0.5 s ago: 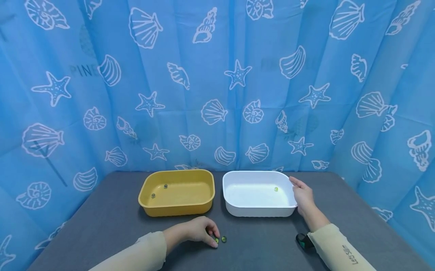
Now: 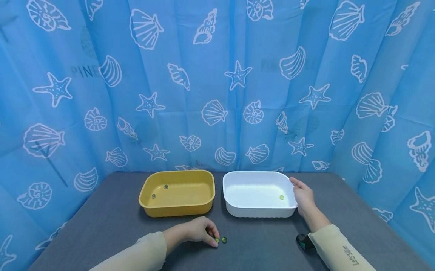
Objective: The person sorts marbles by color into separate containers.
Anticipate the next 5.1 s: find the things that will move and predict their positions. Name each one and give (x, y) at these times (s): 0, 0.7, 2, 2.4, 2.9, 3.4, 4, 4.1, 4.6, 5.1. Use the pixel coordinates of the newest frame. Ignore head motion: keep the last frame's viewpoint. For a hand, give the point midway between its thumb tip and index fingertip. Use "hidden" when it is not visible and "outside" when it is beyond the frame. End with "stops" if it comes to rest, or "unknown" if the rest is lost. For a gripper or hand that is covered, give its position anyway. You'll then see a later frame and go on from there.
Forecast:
green glass marble: (217, 240) (218, 238) hidden hidden hidden hidden hidden hidden hidden (257, 204)
left hand: (221, 243) (221, 241) (239, 204) (247, 192) (257, 187) (257, 192) (255, 197) (255, 198) (254, 200) (254, 191)

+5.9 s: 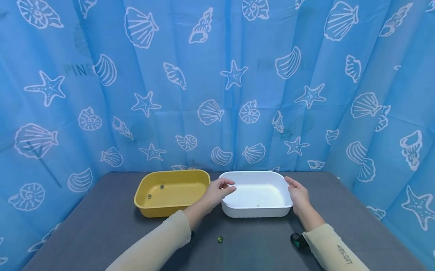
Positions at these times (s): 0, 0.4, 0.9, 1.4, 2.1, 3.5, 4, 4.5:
left hand: (240, 187) (234, 208) (225, 232) (224, 237) (226, 239) (247, 188) (252, 191) (252, 198)

